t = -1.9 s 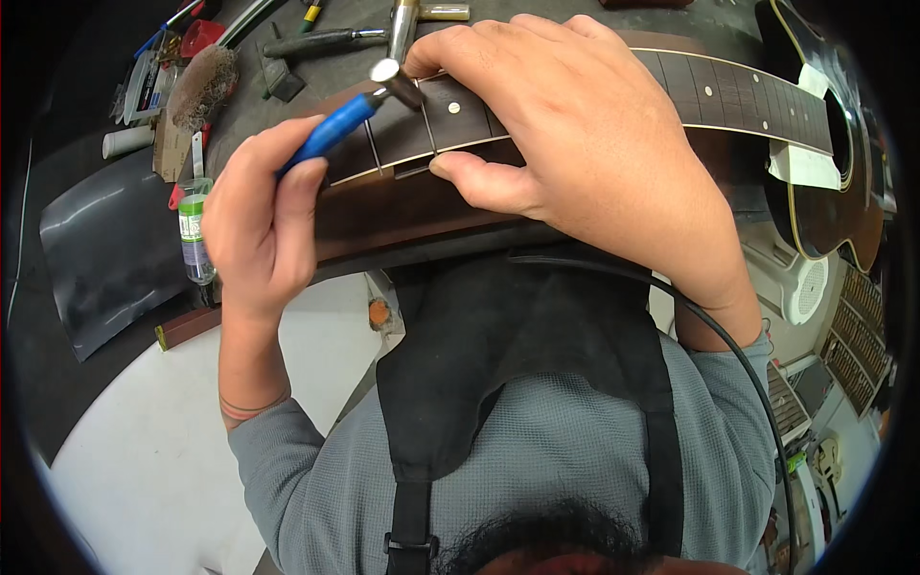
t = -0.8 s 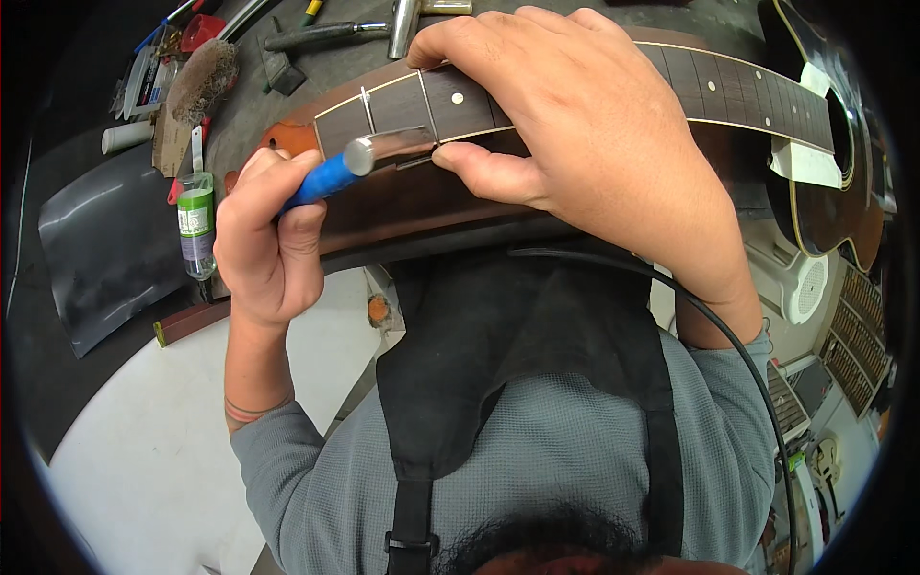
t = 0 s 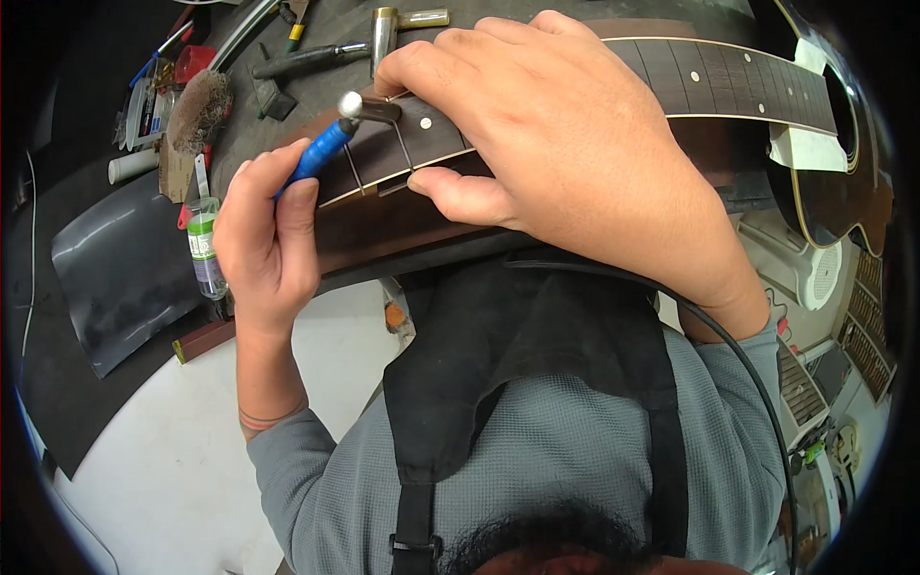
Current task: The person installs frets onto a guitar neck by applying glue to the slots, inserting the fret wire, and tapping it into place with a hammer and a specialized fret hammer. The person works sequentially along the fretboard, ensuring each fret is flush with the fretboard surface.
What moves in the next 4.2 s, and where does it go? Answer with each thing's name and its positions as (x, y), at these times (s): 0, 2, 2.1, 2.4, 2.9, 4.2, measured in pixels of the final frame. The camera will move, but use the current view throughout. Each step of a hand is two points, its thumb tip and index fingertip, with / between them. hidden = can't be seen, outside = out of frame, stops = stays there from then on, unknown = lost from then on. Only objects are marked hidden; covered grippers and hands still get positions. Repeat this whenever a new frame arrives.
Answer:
small blue-handled fret hammer: (328, 144) (737, 17) (751, 17) (661, 64) (499, 79) hidden
large steel hammer with black grip: (325, 56) (325, 56) (325, 56) (325, 56) outside hidden
left hand: (293, 179)/(291, 149) (558, 114)/(610, 41) (572, 126)/(628, 68) (349, 55)/(364, 12) (342, 1)/outside (303, 212)/(290, 142)
right hand: (448, 168)/(457, 93) (645, 23)/outside (670, 7)/outside outside/(582, 5) (504, 91)/(479, 71) (517, 158)/(508, 140)

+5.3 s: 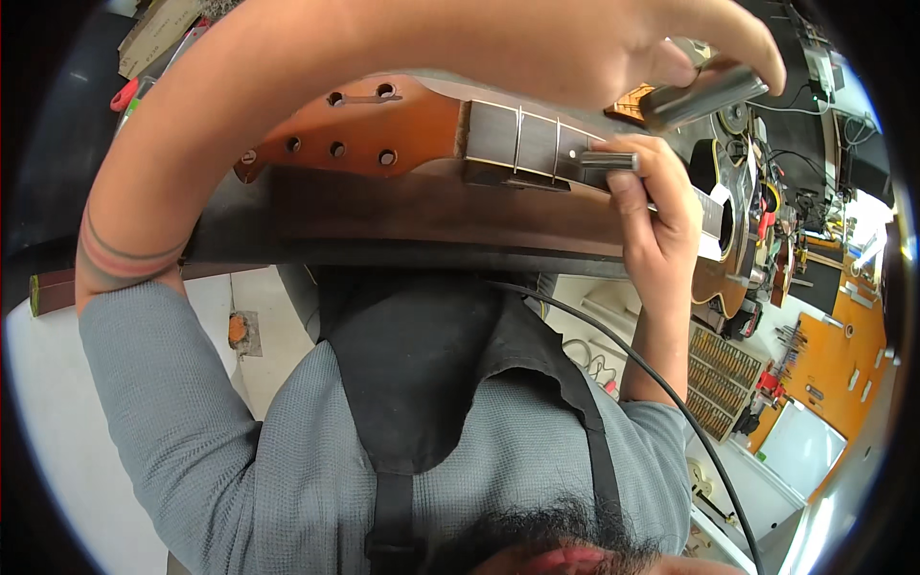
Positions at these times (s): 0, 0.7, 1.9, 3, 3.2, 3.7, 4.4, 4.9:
small blue-handled fret hammer: (609, 164) (592, 180) hidden (593, 229) (592, 211) (588, 170) (596, 185) hidden
large steel hammer with black grip: (687, 95) (666, 149) (686, 125) (480, 62) (437, 58) stops
acoustic guitar with orange headstock: (701, 210) (701, 210) (701, 210) (701, 210) (701, 210) (653, 179) (646, 190) (656, 187)
left hand: (656, 88)/(721, 73) (640, 140)/(681, 140) (661, 104)/(711, 114) (461, 44)/(495, 51) (423, 23)/(455, 7) (275, 178)/(231, 115) (244, 202)/(237, 130) (269, 169)/(265, 103)
right hand: (607, 175)/(604, 155) (560, 196)/(609, 208) (559, 186)/(635, 174) (584, 241)/(588, 224) (590, 208)/(595, 188) (582, 205)/(594, 169) (570, 204)/(598, 173) (583, 210)/(598, 186)

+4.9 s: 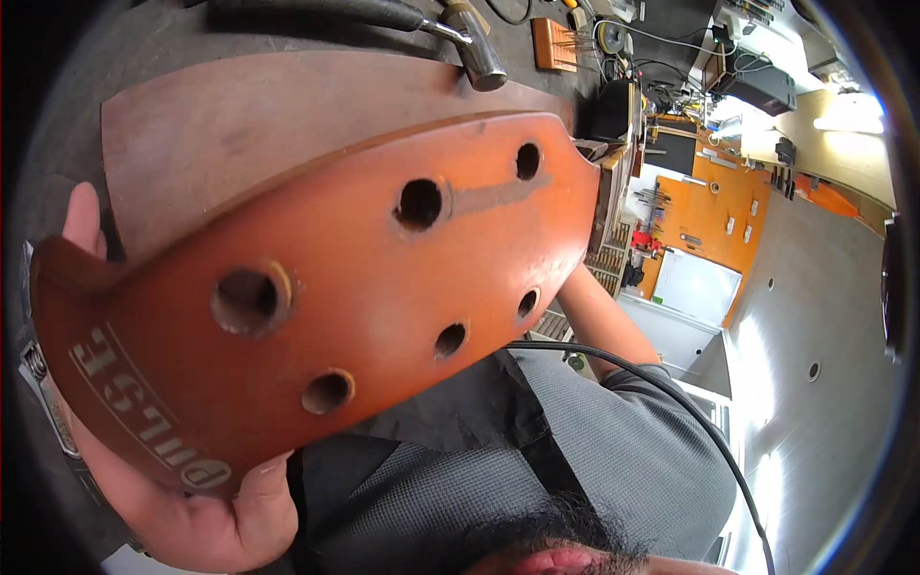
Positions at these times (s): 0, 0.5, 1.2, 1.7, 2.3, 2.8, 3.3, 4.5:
acoustic guitar with orange headstock: (625, 172) (636, 179) (625, 171) (596, 169) (598, 166) (622, 170) stops
left hand: (223, 432)/(74, 237) (152, 396)/(30, 337) unknown
right hand: (514, 178)/(524, 148) (513, 183)/(520, 157) (508, 205)/(509, 174) (522, 209)/(526, 175) (532, 215)/(539, 177) (526, 208)/(533, 166) (512, 184)/(525, 152) (530, 196)/(557, 175)

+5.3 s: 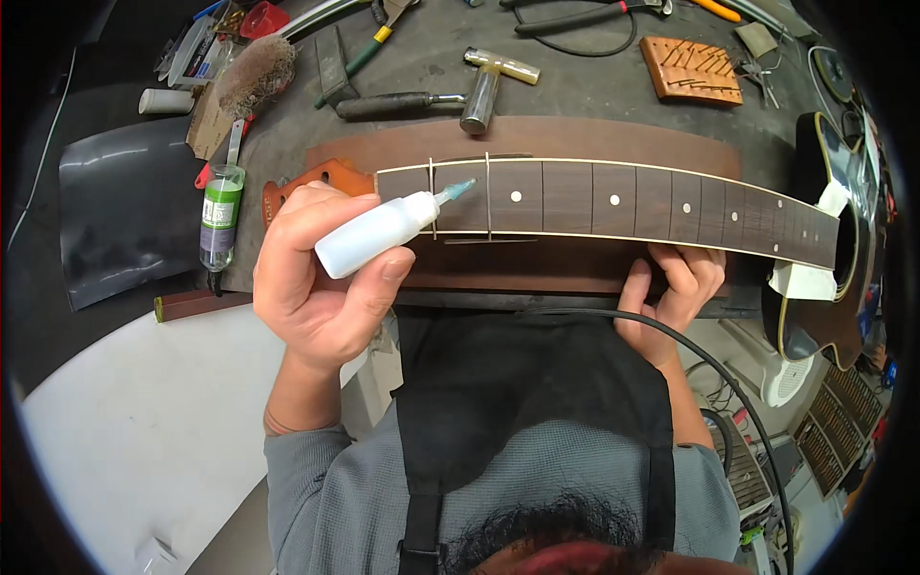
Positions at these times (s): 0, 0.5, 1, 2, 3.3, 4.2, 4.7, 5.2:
small white glue bottle with blue nozzle: (379, 233) (387, 221) (389, 227) (384, 237) (402, 245) (408, 279) (410, 290) (407, 301)
left hand: (411, 248)/(370, 197) (416, 236)/(375, 185) (420, 245)/(379, 191) (416, 248)/(374, 202) (427, 260)/(388, 213) (433, 283)/(395, 249) (438, 299)/(398, 255) (429, 311)/(390, 265)

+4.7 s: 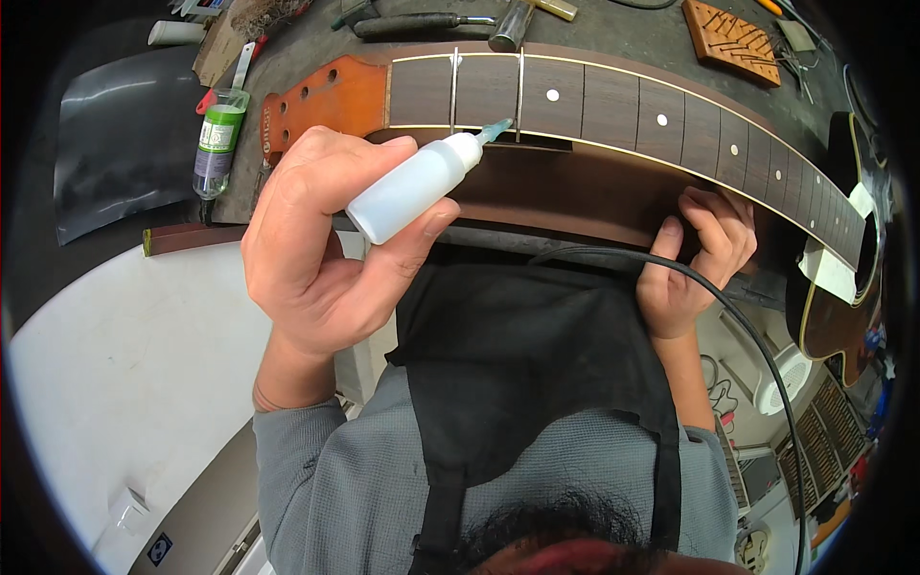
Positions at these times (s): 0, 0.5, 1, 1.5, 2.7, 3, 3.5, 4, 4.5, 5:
small white glue bottle with blue nozzle: (415, 187) (411, 200) (399, 156) (430, 148) (437, 195) (443, 212) (441, 210) (441, 228) (294, 162) (313, 128)
left hand: (447, 209)/(407, 141) (435, 220)/(395, 153) (431, 165)/(368, 96) (465, 163)/(406, 85) (459, 199)/(438, 134) (468, 214)/(439, 161) (459, 211)/(430, 164) (460, 231)/(434, 184) (300, 192)/(259, 135) (334, 150)/(283, 106)
right hand: (676, 222)/(685, 201) (676, 222)/(683, 199) (672, 228)/(680, 205) (665, 236)/(672, 217) (670, 231)/(676, 212) (672, 229)/(677, 212) (675, 230)/(677, 213) (673, 226)/(676, 212) (674, 224)/(676, 209) (678, 219)/(680, 193)

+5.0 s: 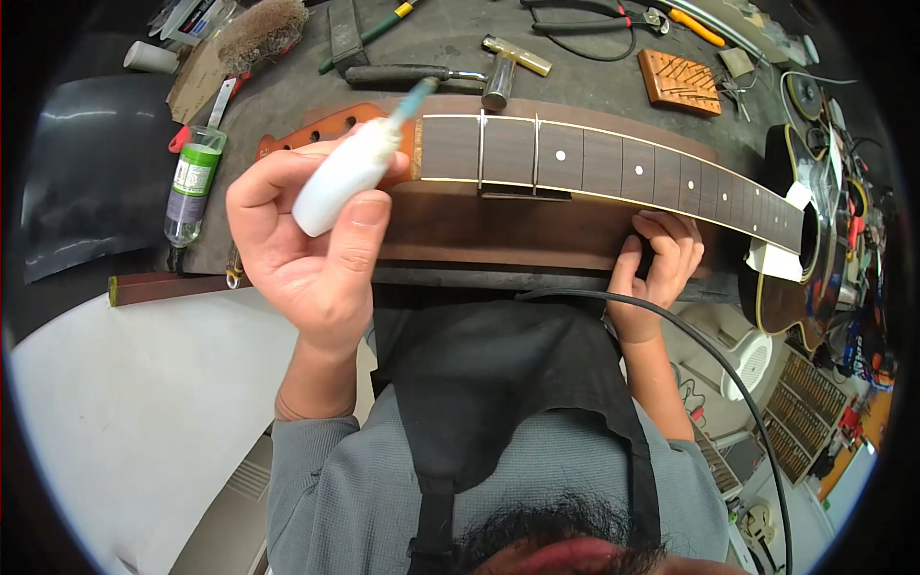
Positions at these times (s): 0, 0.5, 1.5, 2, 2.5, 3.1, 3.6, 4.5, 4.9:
small white glue bottle with blue nozzle: (348, 175) (437, 178) (440, 198) (444, 230) (309, 210) outside (456, 18) (463, 11) (463, 11)
short piece of fret wire: hidden hidden hidden hidden hidden hidden hidden (764, 88) (674, 266)
left hand: (370, 199)/(316, 150) (452, 195)/(420, 138) (460, 210)/(444, 149) (461, 244)/(451, 194) (301, 256)/(306, 172) outside (450, 33)/(463, 13) (470, 111)/(474, 49) (651, 293)/(661, 249)
right hand: (637, 243)/(640, 221) (634, 241)/(636, 219) (633, 245)/(635, 226) (636, 244)/(638, 223) (637, 242)/(637, 223) (720, 272)/(731, 271) (694, 60)/(701, 55) (739, 74)/(749, 70) (679, 279)/(717, 296)

